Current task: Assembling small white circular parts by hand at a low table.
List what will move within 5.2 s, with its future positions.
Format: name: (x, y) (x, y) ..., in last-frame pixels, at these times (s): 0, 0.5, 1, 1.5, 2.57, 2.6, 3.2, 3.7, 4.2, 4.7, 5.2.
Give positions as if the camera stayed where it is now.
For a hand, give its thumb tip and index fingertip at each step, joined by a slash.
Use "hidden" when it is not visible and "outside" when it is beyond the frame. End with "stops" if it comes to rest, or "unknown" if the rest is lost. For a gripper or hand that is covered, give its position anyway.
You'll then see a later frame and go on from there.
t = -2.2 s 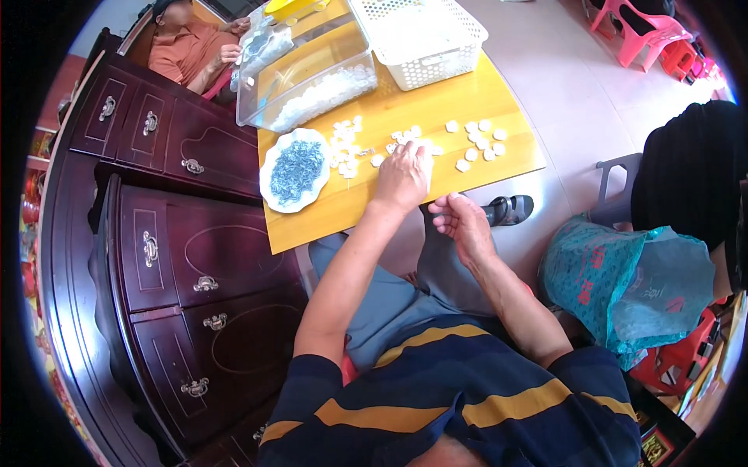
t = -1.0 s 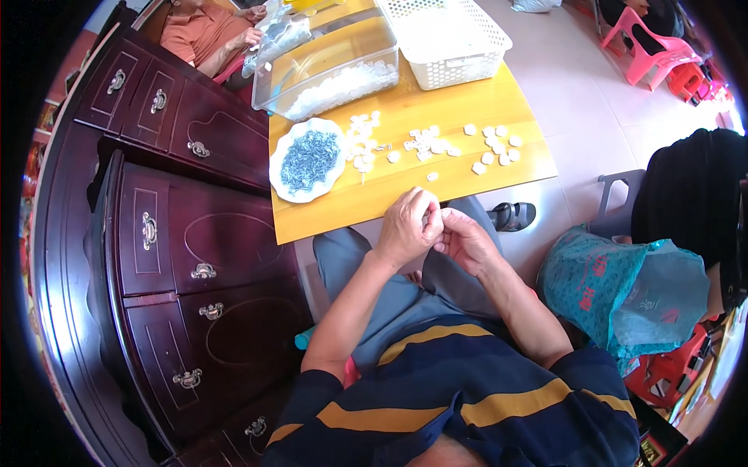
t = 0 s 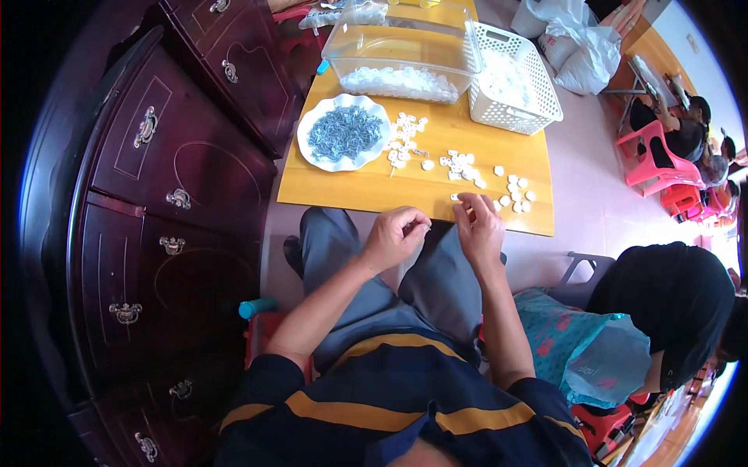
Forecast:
small white disc with metal insert: (455, 197) (450, 214) (446, 231) (441, 231) (440, 232) (440, 232) (441, 232) (451, 226) stops
left hand: (424, 227)/(423, 227) (422, 225)/(422, 224) (429, 221)/(429, 220) (431, 222)/(433, 223) (433, 225)/(434, 224) (433, 225)/(434, 224) (434, 225)/(436, 225) (441, 190)/(446, 174) (445, 180)/(451, 170) (449, 171)/(450, 166) (446, 171)/(442, 166)
right hand: (458, 208)/(462, 202) (455, 200)/(462, 197) (451, 229)/(449, 225) (445, 231)/(448, 222) (441, 233)/(449, 230) (441, 233)/(448, 230) (443, 232)/(451, 233) (452, 226)/(460, 228) stops

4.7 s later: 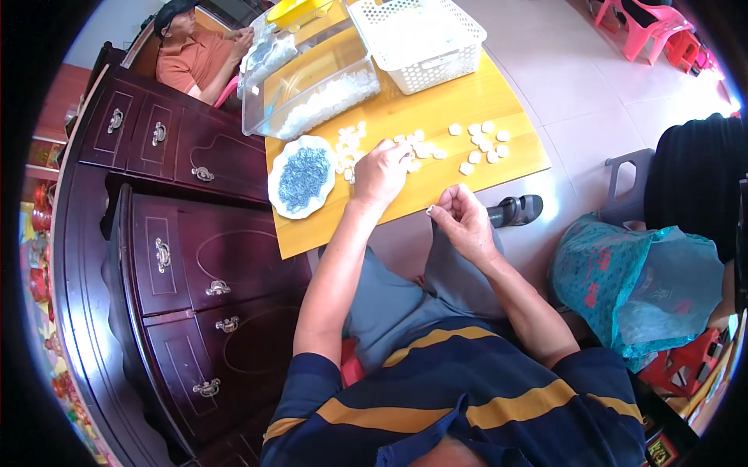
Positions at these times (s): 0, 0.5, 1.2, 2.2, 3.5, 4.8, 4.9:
small white round cap: hidden (388, 164) (411, 211) (420, 217) (422, 216) hidden hidden
left hand: (408, 157)/(408, 151) (401, 161)/(396, 158) (410, 216)/(412, 203) (417, 223)/(422, 210) (429, 230)/(427, 208) (430, 222)/(428, 210) (430, 222)/(429, 209)

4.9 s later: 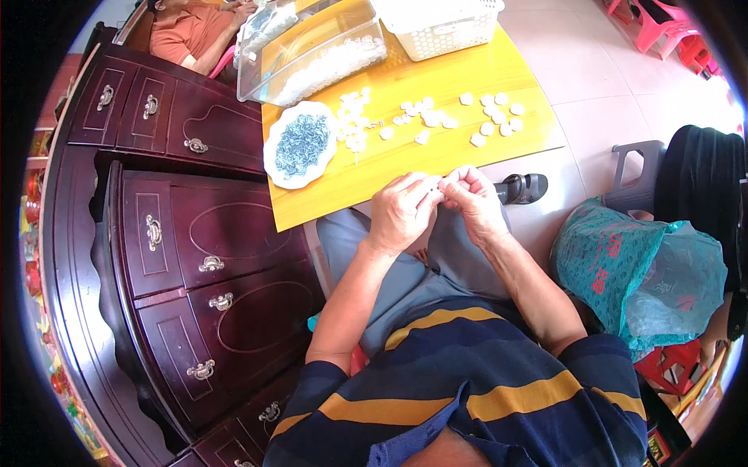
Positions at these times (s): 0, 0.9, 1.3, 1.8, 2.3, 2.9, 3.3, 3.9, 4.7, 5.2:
wooden toothpick: (355, 158) (355, 158) (355, 158) (355, 158) (355, 158) (355, 158) (355, 158) (362, 165) (394, 208) (402, 211)
small white disc with metal insert: (439, 184) (471, 139) (483, 122) stops
left hand: (438, 194)/(437, 181) (480, 137)/(473, 131) (412, 141)/(409, 131) (449, 130)/(450, 123) (447, 172)/(446, 174) (424, 198)/(426, 189) (364, 172)/(352, 150) (376, 193)/(361, 171) (374, 213)/(375, 210) (389, 216)/(391, 217)
right hand: (443, 181)/(448, 182) (474, 166)/(472, 176) (474, 165)/(473, 176) (470, 167)/(472, 176) (470, 167)/(460, 176) (436, 192)/(429, 195) (436, 191)/(428, 193) (440, 188)/(433, 189) (431, 195)/(426, 195) (427, 198)/(418, 197)

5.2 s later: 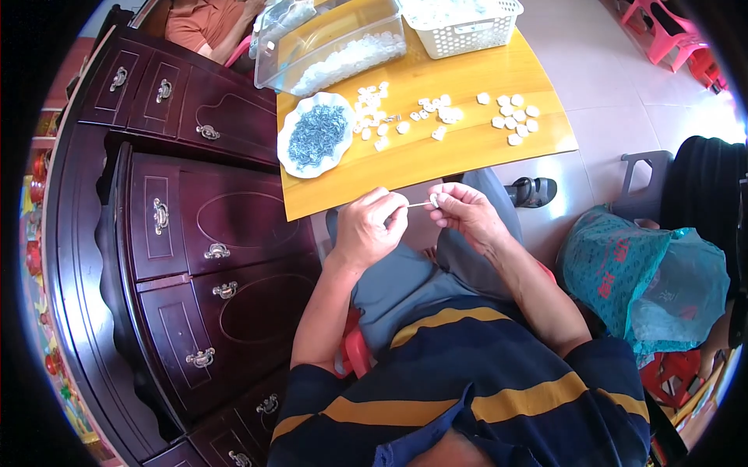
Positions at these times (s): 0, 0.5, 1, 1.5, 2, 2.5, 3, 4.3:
wooden toothpick: (416, 204) (421, 207) (423, 210) (418, 201) (365, 162) stops
small white round cap: (436, 200) (434, 201) (434, 202) (435, 197) (438, 194) (435, 200) (415, 162) (425, 150)
left hand: (402, 209)/(404, 210) (413, 208)/(416, 207) (413, 209)/(415, 209) (404, 202)/(405, 202) (369, 167)/(368, 161) (429, 206)/(431, 197) (415, 167)/(415, 164) (415, 186)/(414, 183)

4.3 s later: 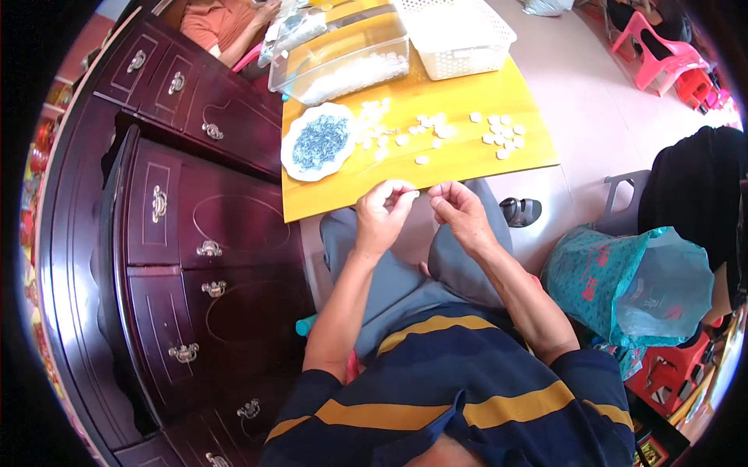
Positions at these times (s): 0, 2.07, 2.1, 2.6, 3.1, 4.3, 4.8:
small white round cap: (422, 160) (422, 160) (422, 160) (422, 160) (422, 160) (420, 164) (417, 198)
small white piece with metal clip: (431, 196) (408, 262) (408, 263) (409, 264) (420, 249) (405, 211) (410, 207)
left hand: (410, 193)/(410, 191) (403, 258)/(402, 246) (403, 258)/(403, 246) (404, 260)/(403, 248) (416, 248)/(412, 230) (401, 209)/(396, 199) (404, 205)/(399, 192)
right hand: (434, 198)/(431, 197) (416, 257)/(415, 255) (416, 257)/(416, 255) unknown

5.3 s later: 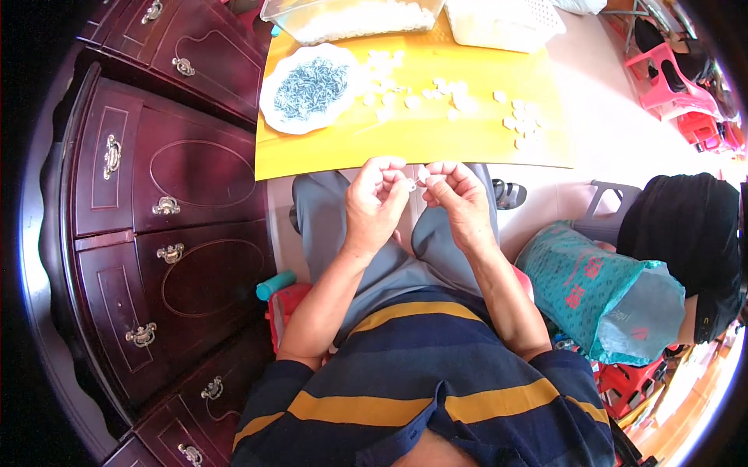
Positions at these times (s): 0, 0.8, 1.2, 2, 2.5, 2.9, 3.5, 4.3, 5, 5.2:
small white round cap: (423, 174) (418, 179) (419, 180) (418, 177) (431, 166) (436, 165) (434, 167) (426, 172) (457, 136) (452, 127)
small white piece with metal clip: (411, 184) (413, 186) (414, 188) (411, 191) (429, 206) (443, 219) (431, 206) (414, 189) (394, 187) (374, 179)
left hand: (405, 181)/(401, 167) (407, 181)/(403, 167) (410, 182)/(405, 170) (406, 189)/(406, 185) (424, 210)/(426, 201) (437, 219)/(438, 210) (430, 215)/(431, 209) (408, 192)/(412, 195) (388, 188)/(393, 192) (371, 182)/(376, 187)
right hand: (431, 178)/(427, 170) (424, 183)/(421, 177) (427, 183)/(423, 177) (424, 180)/(422, 174) (438, 167)/(434, 164) (442, 167)/(438, 164) (437, 169)/(436, 168) (438, 174)/(434, 170) (464, 137)/(462, 135) (460, 129)/(460, 125)

